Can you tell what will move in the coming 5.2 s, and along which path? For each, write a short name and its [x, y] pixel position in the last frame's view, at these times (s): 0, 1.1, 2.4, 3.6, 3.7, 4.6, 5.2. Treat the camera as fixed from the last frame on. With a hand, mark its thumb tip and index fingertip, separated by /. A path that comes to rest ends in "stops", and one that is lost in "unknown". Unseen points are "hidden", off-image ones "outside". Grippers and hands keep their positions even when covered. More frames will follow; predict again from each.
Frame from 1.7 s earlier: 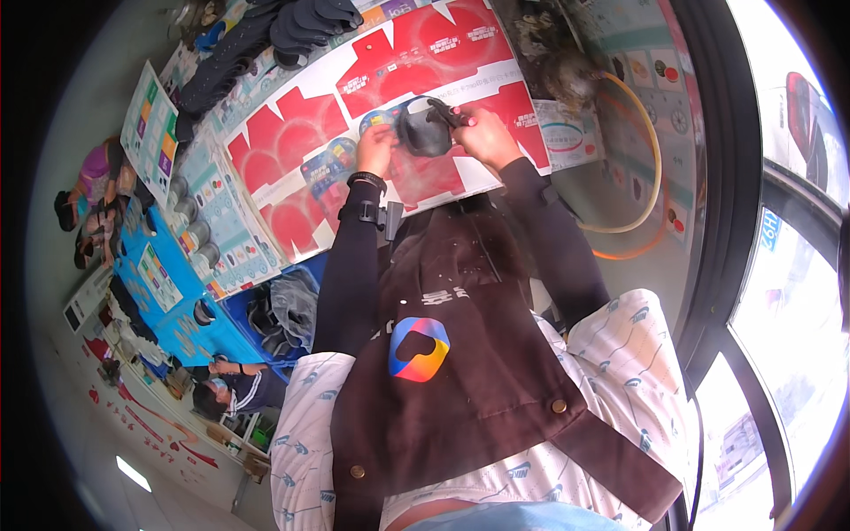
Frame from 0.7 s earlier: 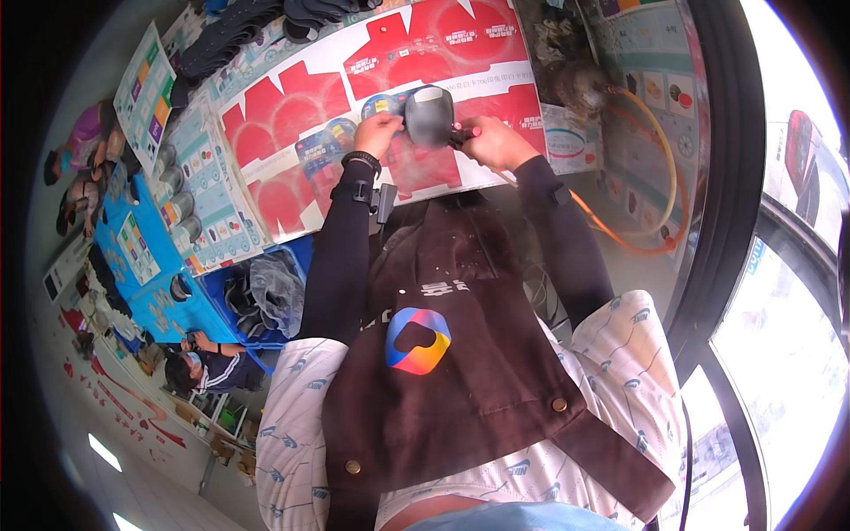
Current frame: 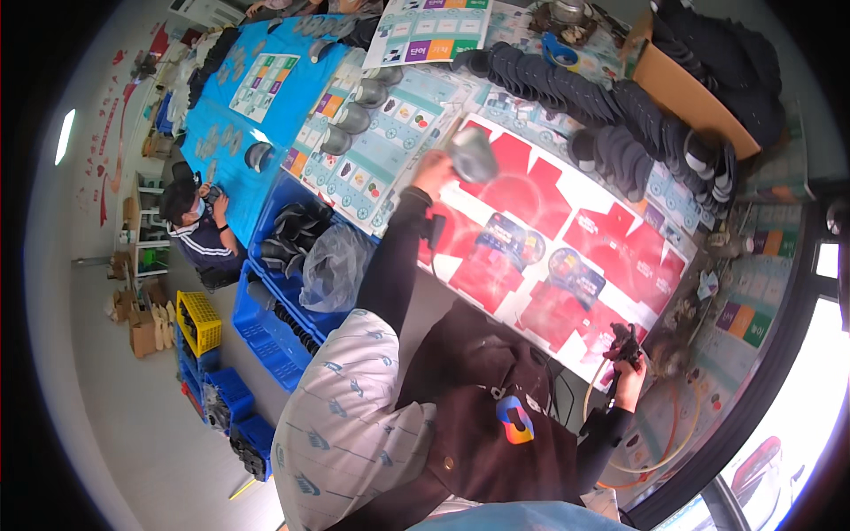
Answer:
black spray gun with hose: [623, 345] [600, 315] [623, 377] [625, 363] [626, 365] [610, 375] [597, 370]
black curved shoe piece with white patch: [473, 154] [327, 159] stops
black curved shoe piece with white patch: hidden [587, 138] [546, 324] [600, 330] stops
left hand: [459, 159]/[458, 157] [357, 143]/[359, 134] [538, 315]/[544, 296] [592, 314]/[593, 305] stops
right hand: [621, 366]/[622, 347] [592, 337]/[595, 315] [610, 391]/[614, 380] [620, 374]/[619, 367] [623, 375]/[622, 368] [609, 383]/[607, 378] [597, 382]/[596, 372]

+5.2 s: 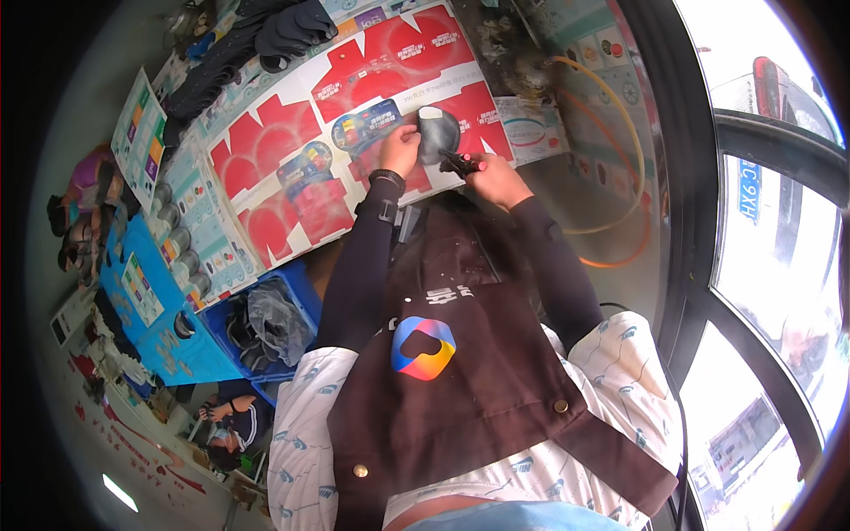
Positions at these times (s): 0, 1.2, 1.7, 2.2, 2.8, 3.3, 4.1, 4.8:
black spray gun with hose: [460, 163] [451, 127] [444, 140] [456, 150] [497, 131] [438, 134] [447, 152] [468, 169]
black curved shoe piece with white patch: [437, 135] [423, 134] [423, 134] [429, 129] [309, 151] [171, 193] [177, 169] [177, 169]
black curved shoe piece with white patch: hidden hidden hidden hidden [276, 60] [276, 60] [283, 42] [224, 56]
left hand: [418, 133]/[415, 129] [372, 136]/[370, 131] [370, 135]/[369, 129] [400, 129]/[399, 130] [314, 146]/[318, 155] [179, 205]/[178, 210] [257, 63]/[249, 56] [197, 78]/[189, 78]
right hand: [471, 171]/[465, 165] [454, 142]/[454, 139] [447, 152]/[449, 156] [465, 157]/[460, 151] [505, 147]/[497, 135] [449, 150]/[440, 137] [450, 172]/[445, 154] [462, 188]/[467, 176]

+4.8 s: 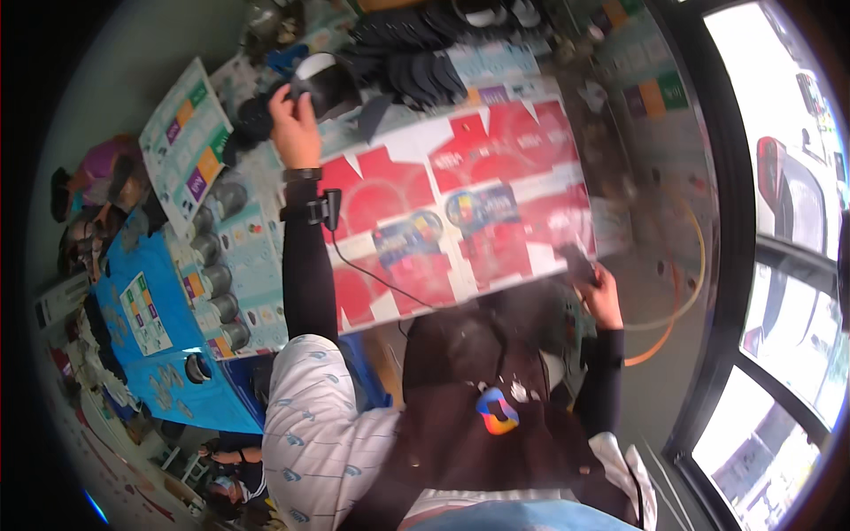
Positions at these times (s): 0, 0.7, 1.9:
black spray gun with hose: [578, 264] [527, 256] [488, 247]
black curved shoe piece with white patch: [325, 85] [449, 261] [461, 233]
left hand: [306, 101]/[292, 98] [441, 276]/[431, 276] [445, 243]/[439, 237]
right hand: [573, 281]/[576, 270] [538, 269]/[533, 254] [497, 257]/[493, 246]

